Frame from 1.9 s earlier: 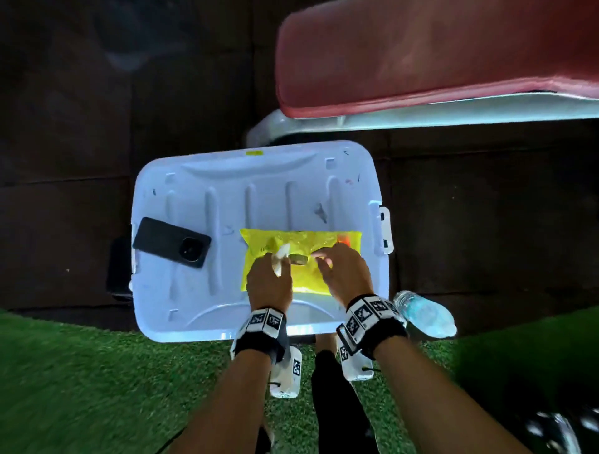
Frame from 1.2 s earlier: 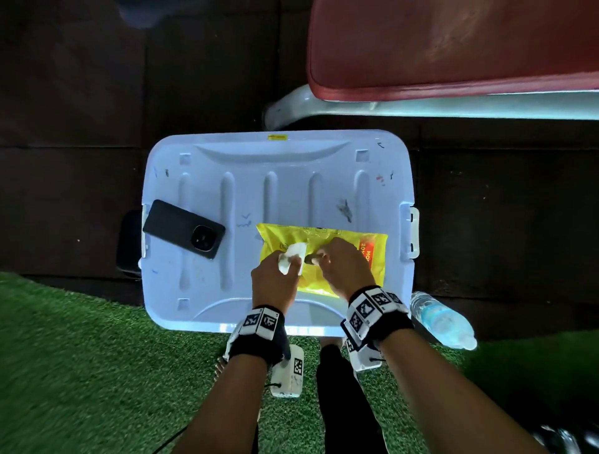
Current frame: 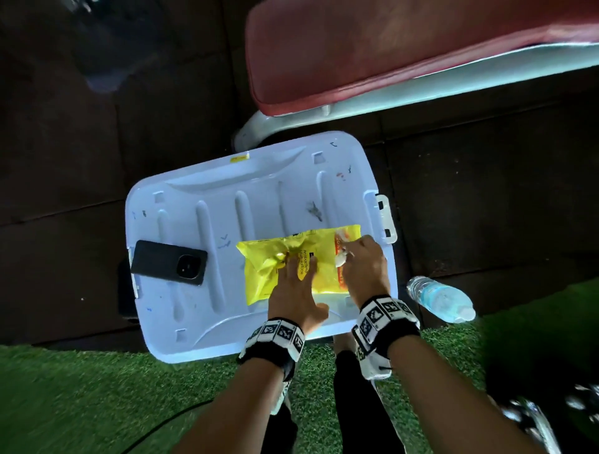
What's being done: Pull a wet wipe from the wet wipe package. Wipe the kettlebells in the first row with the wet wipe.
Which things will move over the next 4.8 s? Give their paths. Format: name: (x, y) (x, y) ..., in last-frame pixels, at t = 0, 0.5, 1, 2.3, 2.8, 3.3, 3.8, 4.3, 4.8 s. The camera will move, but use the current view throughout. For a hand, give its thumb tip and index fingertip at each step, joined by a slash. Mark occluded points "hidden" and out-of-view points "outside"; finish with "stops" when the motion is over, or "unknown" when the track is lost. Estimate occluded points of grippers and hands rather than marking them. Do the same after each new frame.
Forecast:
yellow wet wipe package: (300, 263) (307, 244) (307, 244) hidden hidden hidden hidden hidden hidden
white wet wipe: (341, 257) (543, 416) outside (567, 450) outside (536, 439) outside outside (563, 432)
small black kettlebell with chrome handle: (534, 430) (534, 430) (534, 430) (524, 418) (525, 422) (522, 415) outside outside (525, 423)
left hand: (326, 305)/(314, 255) (417, 384)/(432, 349) (514, 453)/(528, 448) (520, 416)/(519, 402) (528, 422)/(520, 400) (528, 423)/(517, 395) (589, 428)/(584, 423) outside/(592, 453) (550, 421)/(561, 426)
right hand: (357, 261)/(343, 244) (543, 422)/(553, 408) outside outside/(545, 450) outside (535, 442)/(543, 443) outside outside (525, 424)/(533, 434)

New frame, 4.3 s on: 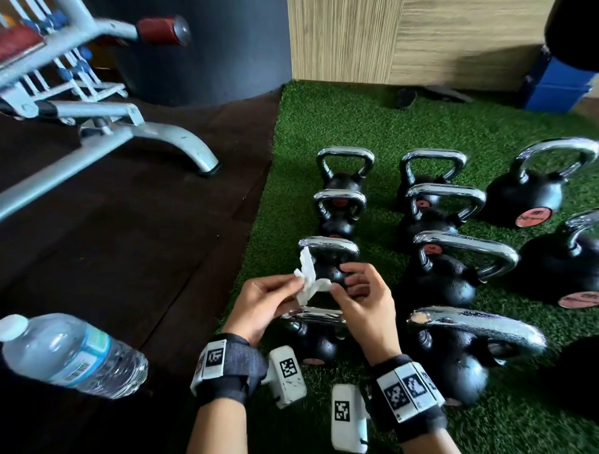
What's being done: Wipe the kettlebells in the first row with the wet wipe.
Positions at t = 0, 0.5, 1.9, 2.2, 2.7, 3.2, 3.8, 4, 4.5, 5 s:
white wet wipe: (309, 279) (307, 296) (305, 290) (309, 278) (306, 319) (307, 348) (290, 309) (298, 294) (322, 290) (321, 294)
left hand: (304, 281)/(306, 276) (293, 304)/(297, 295) (309, 300)/(304, 294) (308, 289)/(306, 283) (308, 326)/(310, 319) (310, 359)/(310, 349) (293, 318)/(292, 307) (299, 298)/(299, 291) (287, 308)/(290, 288) (333, 367)/(322, 314)
right hand: (332, 288)/(342, 274) (326, 336)/(337, 333) (325, 327)/(335, 306) (319, 332)/(326, 310) (315, 332)/(324, 312) (320, 336)/(327, 314) (341, 310)/(327, 287) (307, 314)/(301, 278) (334, 288)/(333, 283) (328, 307)/(321, 306)

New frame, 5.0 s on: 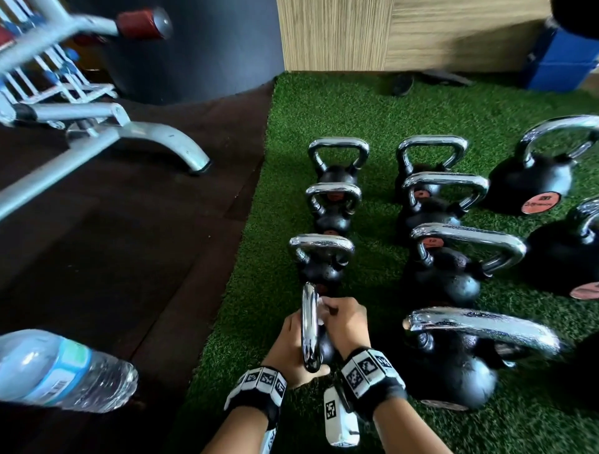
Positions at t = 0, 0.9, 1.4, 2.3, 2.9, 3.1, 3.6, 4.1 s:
white wet wipe: (312, 297) (311, 304) (309, 352) (308, 363) (305, 340) (302, 315) (297, 321) (301, 319)
small black kettlebell with chrome handle: (314, 334) (308, 320) (302, 317) (308, 328) (310, 332) (311, 332) (311, 334) (315, 331)
left hand: (329, 372)/(317, 315) (320, 359)/(313, 312) (306, 359)/(303, 329) (316, 364)/(313, 323) (320, 366)/(318, 336) (316, 375)/(316, 322) (315, 375)/(311, 314) (316, 368)/(316, 310)
right hand: (322, 309)/(315, 309) (317, 304)/(307, 294) (311, 341)/(305, 334) (309, 349)/(300, 351) (299, 339)/(295, 331) (306, 329)/(305, 318) (317, 314)/(316, 309) (313, 313)/(319, 318)

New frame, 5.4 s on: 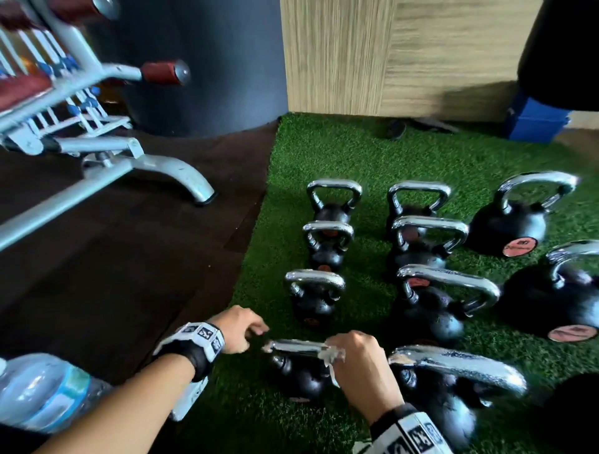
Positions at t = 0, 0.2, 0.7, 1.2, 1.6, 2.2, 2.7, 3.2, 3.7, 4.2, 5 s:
white wet wipe: (331, 360) (338, 325) (324, 269) (315, 270) (307, 272) (337, 286) (333, 297) (313, 255) (299, 256) (295, 267) (284, 295)
small black kettlebell with chrome handle: (314, 298) (314, 298) (314, 298) (308, 294) (303, 292) (310, 293) (312, 294) (304, 281) (304, 281) (316, 291) (314, 295)
left hand: (247, 346)/(269, 333) (242, 289)/(257, 277) (279, 307)/(280, 286) (313, 314)/(312, 296) (312, 312)/(311, 290) (311, 312)/(312, 288) (308, 317)/(311, 292) (297, 261)/(302, 235) (295, 262)/(298, 252) (295, 277)/(300, 265) (284, 296)/(287, 297)
right hand: (344, 359)/(323, 348) (346, 318)/(332, 303) (330, 261)/(330, 257) (318, 272)/(310, 265) (319, 284)/(305, 277) (344, 281)/(338, 282) (353, 294)/(342, 296) (315, 258)/(320, 249) (335, 274)/(332, 257) (323, 305)/(334, 296) (323, 308)/(332, 295)

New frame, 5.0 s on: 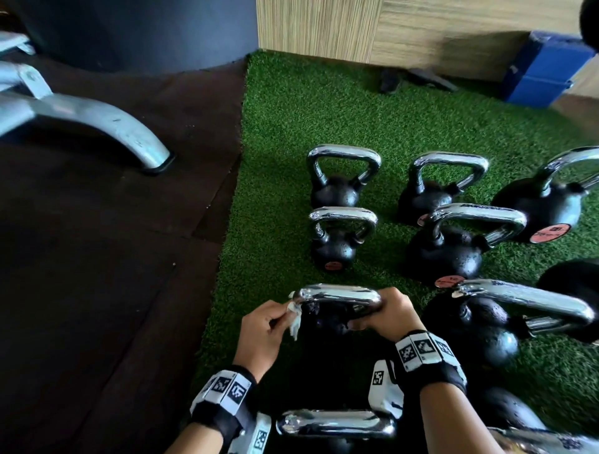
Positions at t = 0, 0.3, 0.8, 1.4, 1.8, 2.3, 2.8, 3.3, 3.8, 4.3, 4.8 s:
white wet wipe: (294, 315) (298, 313) (323, 273) (326, 260) (324, 276) (317, 324) (314, 318) (313, 263) (358, 261) (343, 265) (336, 267)
small black kettlebell with chrome handle: (335, 312) (336, 312) (332, 300) (331, 300) (333, 302) (332, 305) (330, 303) (333, 301) (333, 301) (333, 298) (327, 294)
left hand: (293, 315)/(300, 319) (304, 307)/(308, 310) (329, 268)/(328, 259) (322, 259)/(324, 250) (328, 275)/(328, 269) (324, 330)/(321, 319) (313, 325)/(316, 315) (313, 260)/(308, 245) (315, 310)/(318, 262) (341, 338)/(331, 268) (331, 337)/(335, 268)
right hand: (348, 329)/(355, 308) (367, 334)/(364, 320) (353, 315)/(348, 317) (334, 309)/(334, 303) (331, 310)/(332, 303) (331, 311)/(331, 300) (335, 305)/(332, 295) (330, 277)/(323, 240) (355, 260)/(360, 254) (340, 265)/(339, 251) (336, 267)/(335, 261)

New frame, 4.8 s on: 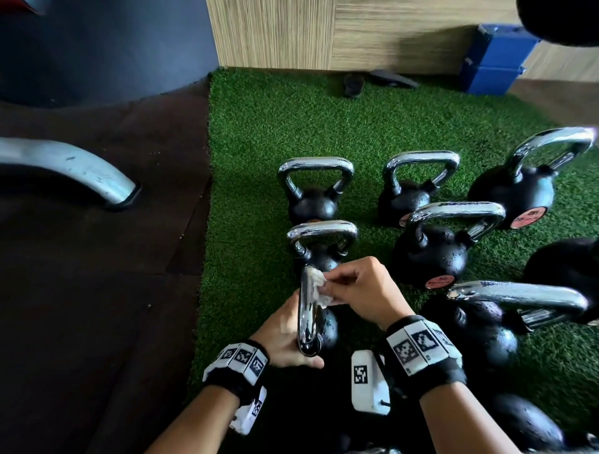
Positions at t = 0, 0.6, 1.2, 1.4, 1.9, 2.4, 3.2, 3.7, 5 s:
white wet wipe: (320, 287) (311, 320) (313, 331) (317, 344) (320, 342) (314, 326) (305, 301) (336, 296) (358, 214)
small black kettlebell with chrome handle: (314, 318) (304, 307) (301, 308) (303, 311) (309, 318) (314, 321) (319, 324) (317, 325) (316, 333)
left hand: (326, 363)/(320, 287) (316, 355)/(319, 311) (316, 359)/(325, 329) (317, 363)/(317, 311) (315, 370)/(314, 306) (319, 370)/(322, 301) (322, 376)/(327, 306) (335, 374)/(305, 287) (299, 272)/(288, 248)
right hand: (320, 287)/(318, 281) (306, 323)/(316, 313) (307, 334)/(306, 325) (313, 336)/(302, 329) (309, 333)/(304, 332) (308, 312)/(305, 307) (326, 304)/(323, 313) (330, 292)/(318, 267) (362, 210)/(354, 204)

